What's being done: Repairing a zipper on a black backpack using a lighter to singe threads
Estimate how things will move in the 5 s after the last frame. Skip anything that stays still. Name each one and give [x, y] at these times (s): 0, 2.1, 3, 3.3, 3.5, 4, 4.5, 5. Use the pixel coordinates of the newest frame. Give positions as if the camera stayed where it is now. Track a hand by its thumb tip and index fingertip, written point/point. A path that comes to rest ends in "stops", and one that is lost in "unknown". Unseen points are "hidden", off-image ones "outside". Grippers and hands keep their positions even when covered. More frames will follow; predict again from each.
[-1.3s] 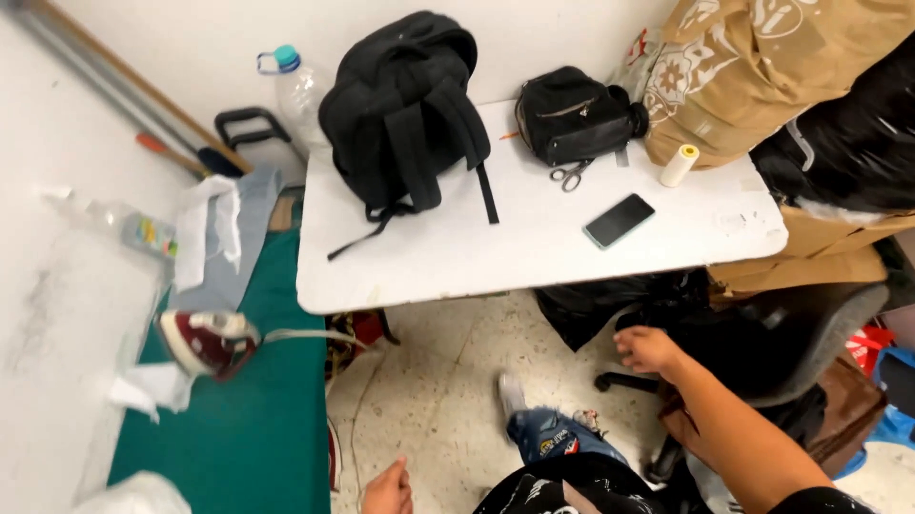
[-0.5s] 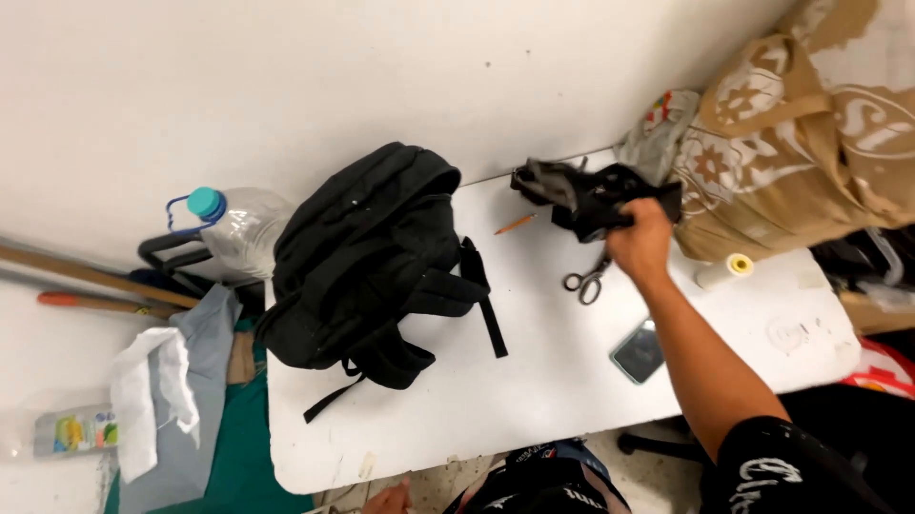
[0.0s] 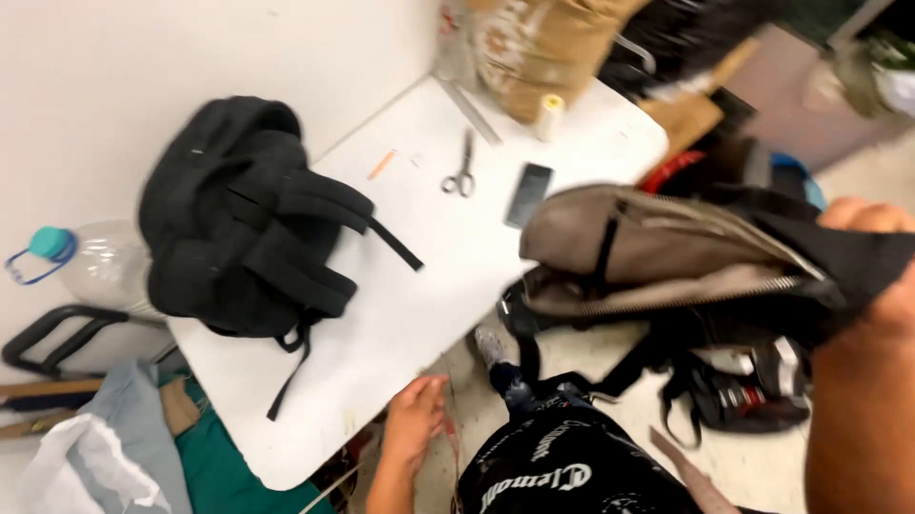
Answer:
small black backpack with beige lining: [701, 278] outside outside outside outside outside outside outside
left hand: [438, 380]/[452, 381] outside outside outside outside outside outside outside
right hand: [859, 251]/[850, 268] outside outside outside outside outside outside outside

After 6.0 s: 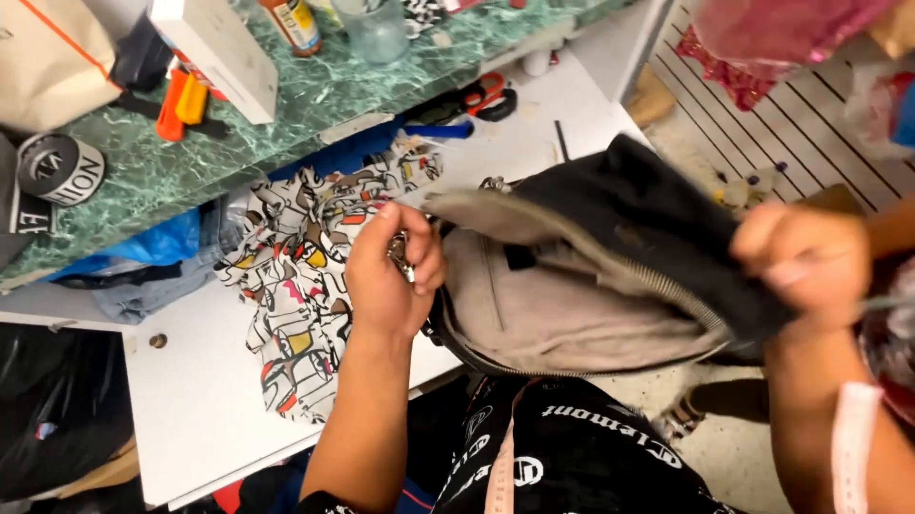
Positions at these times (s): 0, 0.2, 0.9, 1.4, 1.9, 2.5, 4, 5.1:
small black backpack with beige lining: [600, 264] [529, 282] [499, 283] [499, 283] [499, 283] [499, 283] [514, 266] [505, 235]
bunch of metal zipper sliders: [400, 254] [407, 244] [471, 187] [509, 263] [496, 165] outside hidden hidden
single metal zipper slider: hidden hidden hidden [541, 223] [563, 230] [587, 221] [569, 267] [583, 273]
left hand: [392, 210]/[420, 227] [392, 217]/[416, 218] [436, 179]/[483, 149] [514, 242]/[526, 241] [499, 5]/[472, 13] [554, 116]/[558, 104] [506, 306]/[513, 294] [547, 222]/[532, 186]
right hand: [770, 274]/[770, 277] [585, 317]/[588, 307] [492, 198]/[487, 176] [555, 225]/[543, 206] [571, 229]/[561, 217] [598, 218]/[590, 203] [576, 272]/[568, 259] [583, 280]/[589, 259]

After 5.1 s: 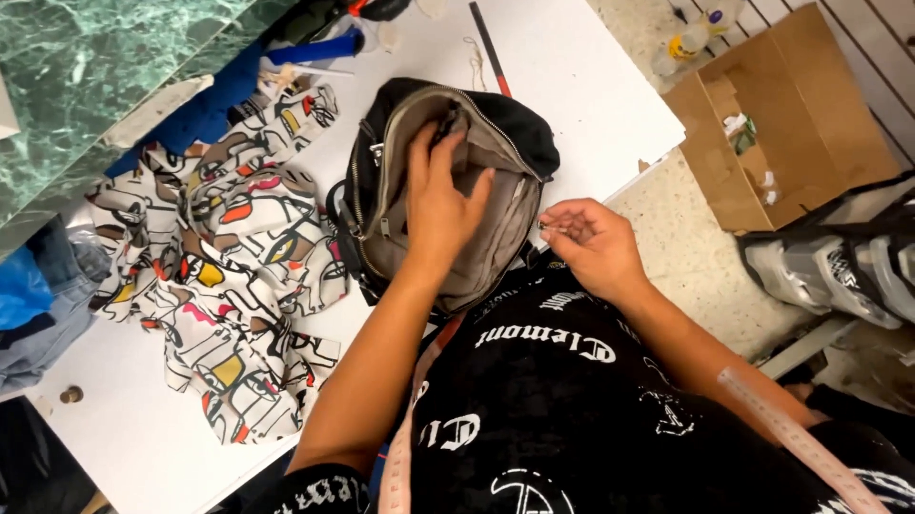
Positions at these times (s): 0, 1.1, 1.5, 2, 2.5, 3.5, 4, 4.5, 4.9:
small black backpack with beige lining: [443, 186] [469, 180] [469, 180] [469, 180] [469, 180] [416, 178] [390, 143] [375, 232] [424, 235]
single metal zipper slider: [543, 228] [596, 277] [596, 297] [596, 280] [596, 267] [565, 217] [512, 140] [505, 186] [529, 196]
left hand: [489, 174]/[461, 131] [583, 288]/[616, 242] [592, 306]/[616, 283] [589, 287]/[602, 267] [575, 282]/[587, 263] [523, 299]/[481, 253] [472, 235]/[441, 237] [436, 248]/[450, 293] [439, 306]/[411, 340]
right hand: [544, 237]/[548, 210] [594, 306]/[607, 254] [601, 327]/[609, 262] [608, 296]/[595, 275] [612, 272]/[592, 254] [569, 227]/[565, 209] [510, 147]/[504, 129] [502, 193]/[493, 173] [525, 193]/[514, 181]

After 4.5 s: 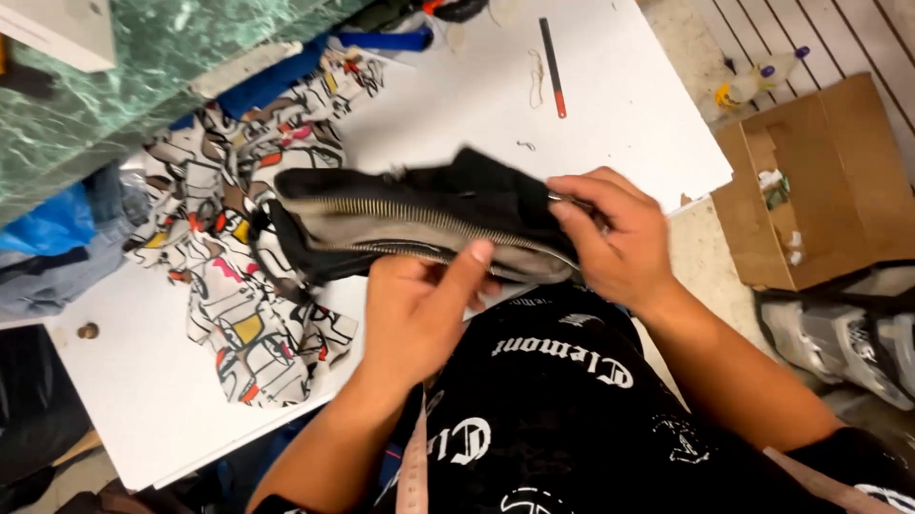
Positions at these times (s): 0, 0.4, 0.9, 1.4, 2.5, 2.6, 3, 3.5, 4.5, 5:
small black backpack with beige lining: [429, 221] [472, 233] [428, 249] [447, 281] [450, 294] [454, 293] [455, 293] [484, 294] [442, 259] [411, 196]
single metal zipper slider: [560, 198] [579, 213] [540, 251] [572, 330] [568, 338] [573, 344] [588, 366] [596, 355] [461, 138] [461, 138]
left hand: [493, 244]/[497, 290] [478, 303]/[445, 332] [522, 326]/[529, 317] [538, 300]/[534, 342] [541, 346]/[545, 338] [561, 333]/[547, 339] [550, 319]/[537, 348] [545, 315]/[540, 340] [450, 289]/[453, 283] [459, 214]/[454, 240]
right hand: [557, 204]/[551, 184] [577, 208]/[568, 195] [549, 251]/[538, 238] [567, 342]/[564, 317] [565, 345]/[570, 326] [562, 350]/[571, 334] [575, 365]/[591, 363] [583, 362]/[605, 361] outside unknown

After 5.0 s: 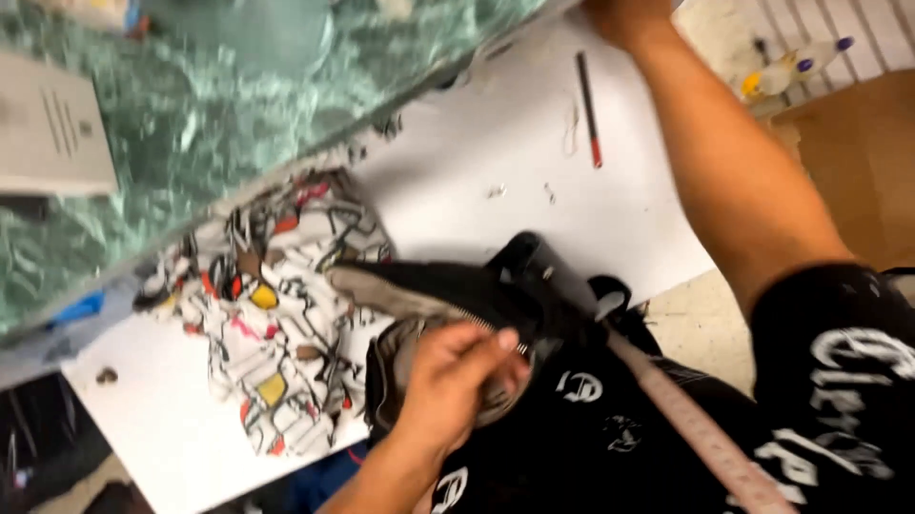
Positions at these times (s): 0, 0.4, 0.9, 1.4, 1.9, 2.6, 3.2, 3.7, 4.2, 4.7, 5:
small black backpack with beige lining: [465, 321] [530, 317] [574, 351] [602, 364] [593, 376] [600, 377] [600, 369] [595, 366] [590, 373] [568, 392] [550, 396]
red lighter: hidden [692, 310] outside [685, 436] [668, 418] [688, 429] outside [703, 499] [675, 449] outside [723, 437]
left hand: [518, 341]/[512, 370] [558, 320]/[560, 329] [592, 359]/[597, 371] [611, 395]/[615, 399] [623, 408]/[627, 412] [633, 414]/[638, 422] [624, 408]/[630, 416] [624, 406]/[626, 418] [626, 407]/[630, 416] [602, 450]/[596, 435] [620, 459]/[631, 433]

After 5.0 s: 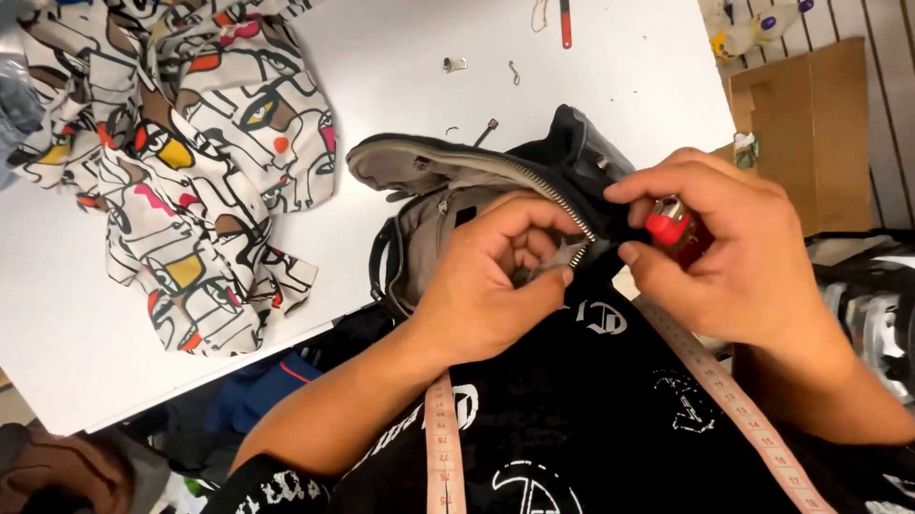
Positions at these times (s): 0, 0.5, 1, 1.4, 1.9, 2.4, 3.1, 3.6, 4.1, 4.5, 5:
small black backpack with beige lining: [493, 200] [488, 206] [482, 208] [483, 204] [487, 184] [487, 169] [474, 189] [472, 193] [469, 194] [457, 197] [460, 195]
red lighter: [675, 228] [652, 219] [610, 250] [635, 217] [633, 192] [641, 196] [613, 238] [611, 230] [593, 249] [588, 256] [588, 240]
left hand: [565, 269]/[578, 233] [567, 265]/[570, 244] [583, 298]/[577, 278] [582, 296]/[570, 273] [564, 249]/[568, 244] [562, 233]/[566, 226] [561, 249]/[568, 244] [554, 231]/[553, 240] [545, 257]/[549, 254] [533, 252]/[530, 251] [530, 251]/[522, 250]
right hand: [625, 247]/[611, 200] [614, 224]/[610, 236] [580, 279]/[591, 260] [592, 237]/[614, 249] [587, 207]/[603, 196] [602, 218]/[593, 161] [593, 254]/[573, 181] [587, 242]/[577, 170] [569, 260]/[567, 184] [568, 261]/[545, 229] [574, 253]/[559, 214]

